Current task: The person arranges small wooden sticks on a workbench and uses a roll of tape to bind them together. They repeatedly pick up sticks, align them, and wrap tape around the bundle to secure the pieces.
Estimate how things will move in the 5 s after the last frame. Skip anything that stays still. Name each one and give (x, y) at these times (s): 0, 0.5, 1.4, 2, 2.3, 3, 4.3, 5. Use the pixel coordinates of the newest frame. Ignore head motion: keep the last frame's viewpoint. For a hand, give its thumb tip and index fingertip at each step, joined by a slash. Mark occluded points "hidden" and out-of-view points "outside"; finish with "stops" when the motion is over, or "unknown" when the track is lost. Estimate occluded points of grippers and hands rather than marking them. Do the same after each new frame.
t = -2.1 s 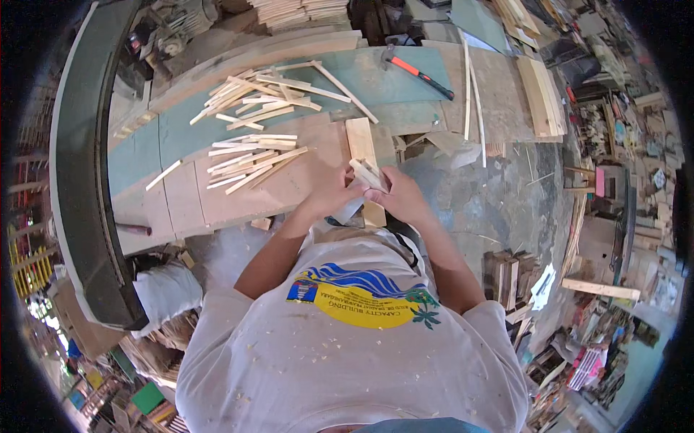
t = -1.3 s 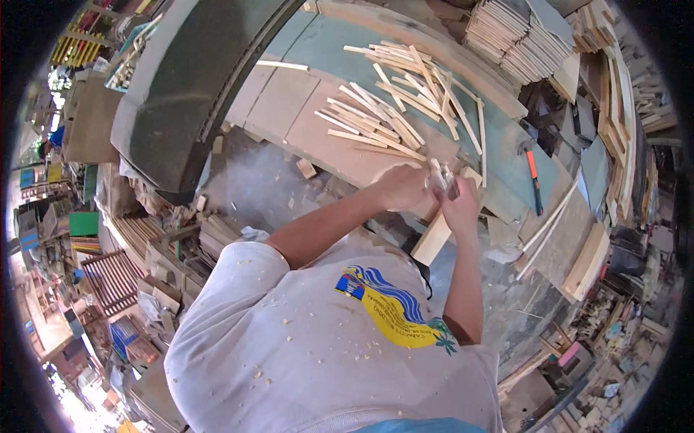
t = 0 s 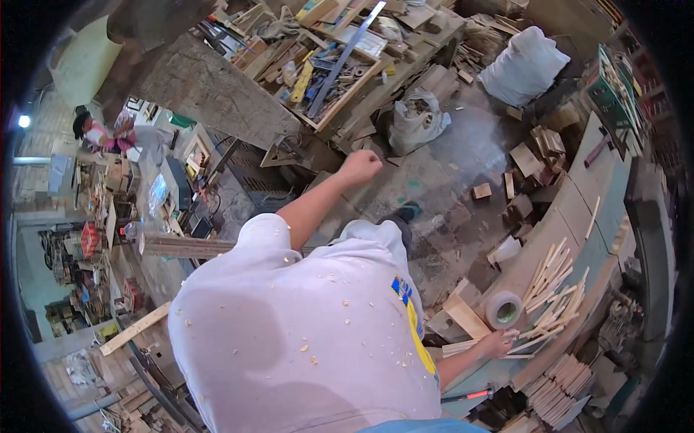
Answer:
taped bundle of wooden sticks: (479, 345) (486, 345) (486, 345) (486, 345) (486, 345) (473, 340) (475, 367) (429, 347)
left hand: (378, 165)/(376, 166) (332, 114)/(329, 117) (384, 58)/(378, 63) (482, 314)/(479, 308) (485, 324)/(514, 313) (496, 319)/(498, 314) (495, 319)/(496, 314) (493, 313)/(501, 311)
right hand: (505, 328)/(511, 341) (438, 246)/(443, 245) (444, 254)/(450, 254) (466, 335)/(472, 330) (488, 344)/(490, 343) (488, 324)/(491, 327) (489, 385)/(489, 373) (430, 348)/(432, 341)

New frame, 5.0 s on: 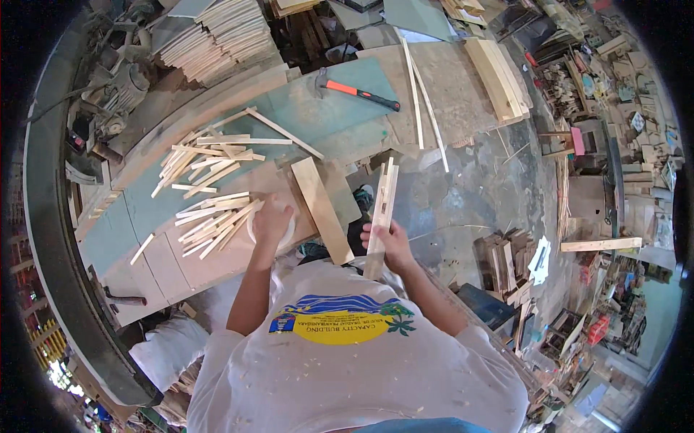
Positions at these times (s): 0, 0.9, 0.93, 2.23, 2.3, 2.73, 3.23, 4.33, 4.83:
taped bundle of wooden sticks: (382, 216) (451, 101) (450, 107) stops
roll of clear tape: (270, 224) (265, 224) (262, 225) (283, 205) (301, 184) (345, 112) (356, 117) stops
bunch of loose wooden sticks: hidden hidden hidden hidden hidden hidden (243, 119) (213, 169) (211, 117)
left hand: (289, 207)/(276, 196) (289, 218)/(276, 208) (289, 215)/(276, 206) (279, 238)/(271, 227) (277, 237)/(269, 225) (247, 248)/(242, 245) (209, 243)/(195, 246) stops
right hand: (382, 220)/(375, 218) (435, 111)/(447, 103) (427, 115)/(437, 106) (296, 215)/(295, 198) (305, 192)/(304, 175) (337, 117)/(338, 97) (273, 132)/(274, 123) (230, 185)/(238, 174) (222, 135)/(232, 125)

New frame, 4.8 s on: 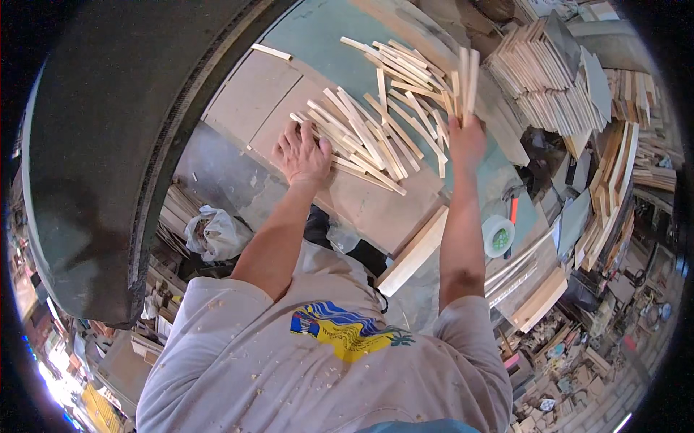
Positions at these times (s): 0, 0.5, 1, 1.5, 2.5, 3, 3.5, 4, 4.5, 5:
bunch of loose wooden sticks: (466, 95) (416, 112) (372, 136) (425, 138) (413, 206) (418, 208) (418, 224) (406, 254) (395, 235) (311, 198)
left hand: (322, 141)/(309, 123) (321, 140)/(310, 120) (322, 137)/(312, 118) (326, 135)/(312, 116) (414, 201)/(408, 206) (414, 223)/(411, 217) (412, 231)/(414, 222) (436, 239)/(457, 212) (421, 212)/(425, 192) (310, 167)/(317, 169)
right hand: (452, 116)/(462, 120) (409, 138)/(420, 134) (379, 164)/(387, 159) (411, 160)/(411, 155) (393, 226)/(384, 218) (399, 233)/(400, 228) (392, 245)/(386, 242) (386, 265)/(379, 263) (373, 252)/(370, 249) (393, 80)/(413, 64)

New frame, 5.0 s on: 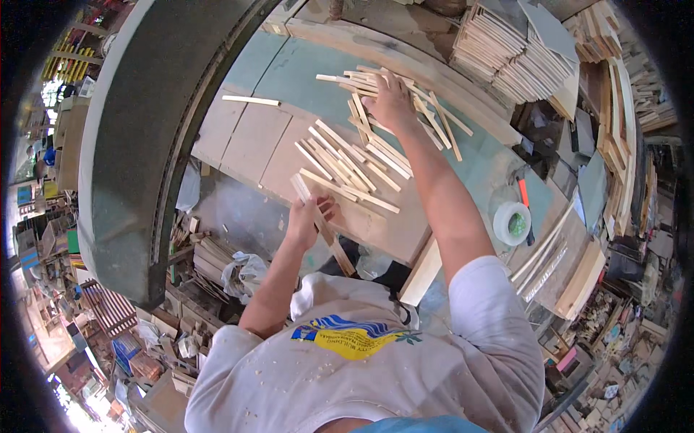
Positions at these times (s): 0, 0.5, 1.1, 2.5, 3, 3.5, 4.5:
bunch of loose wooden sticks: (322, 224) (328, 214) (328, 215) (382, 196) (422, 214) (430, 216) (433, 216)
long thin wooden stick: hidden (414, 88) (439, 107) (452, 116) stops
pile of wooden sticks: (393, 108) (378, 147) stops
left hand: (315, 196)/(322, 197) (318, 190)/(323, 189) (318, 189)/(321, 190) (381, 166)/(392, 168) (433, 183)/(440, 184) (448, 181)/(457, 182) (460, 195)/(459, 190)
right hand: (366, 101)/(379, 82) (437, 114)/(438, 113) (471, 144)/(475, 137) (400, 238)/(407, 219) (427, 261)/(435, 246) (431, 265)/(435, 254) (416, 269)/(424, 258)

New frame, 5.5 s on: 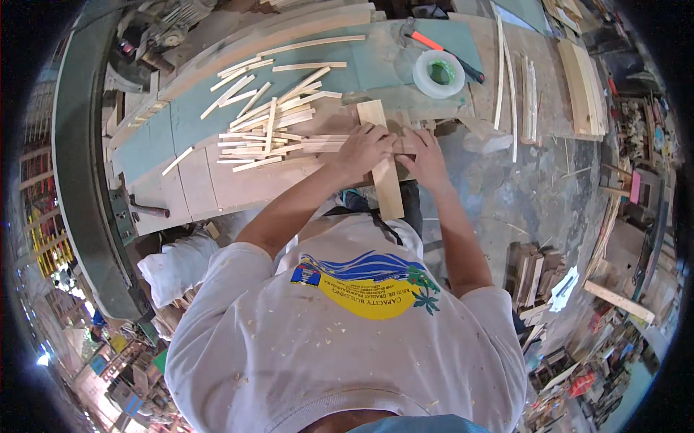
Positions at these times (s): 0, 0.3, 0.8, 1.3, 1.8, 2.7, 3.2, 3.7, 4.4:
bunch of loose wooden sticks: (356, 144) (360, 145) (359, 145) (357, 144) (358, 146) (358, 151) (359, 151) (358, 150) (346, 156)
left hand: (385, 158)/(394, 138) (384, 157)/(394, 140) (382, 155)/(392, 139) (380, 159)/(391, 137) (384, 153)/(391, 140) (360, 161)/(371, 144) (373, 166)/(378, 149) (372, 160)/(377, 143) (373, 155)/(373, 143)
right hand: (404, 157)/(411, 131) (403, 164)/(423, 139) (402, 158)/(418, 137) (405, 157)/(413, 133) (406, 154)/(410, 128) (409, 147)/(417, 138) (417, 152)/(419, 153) (408, 139)/(409, 132) (404, 153)/(401, 137)

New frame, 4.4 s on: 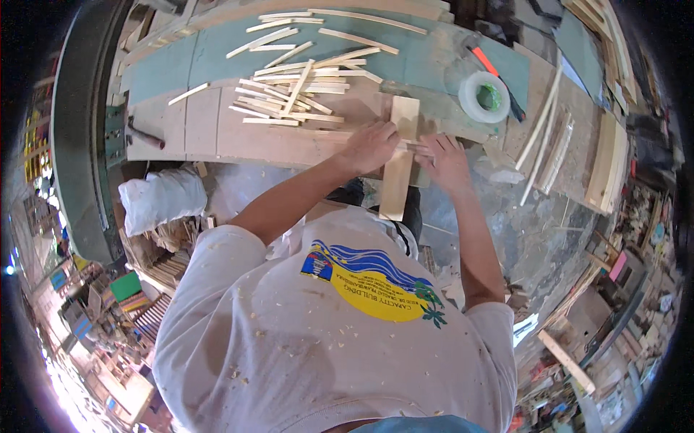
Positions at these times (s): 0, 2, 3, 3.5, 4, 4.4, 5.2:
bunch of loose wooden sticks: (364, 142) (307, 142) (307, 146) (304, 144) (298, 147) (305, 145) (312, 144)
short wooden stick: (359, 40) (359, 40) (357, 39) (360, 62) (313, 150) hidden hidden
left hand: (391, 150)/(395, 139) (327, 151)/(326, 139) (323, 155)/(325, 139) (323, 153)/(324, 135) (304, 149)/(301, 135) (325, 150)/(327, 140) (328, 154)/(330, 136)
right hand: (423, 159)/(425, 143) (360, 143)/(356, 134) (382, 43)/(386, 39) (381, 85)/(386, 81) (345, 152)/(343, 145) (348, 146)/(345, 138) (373, 147)/(376, 139)

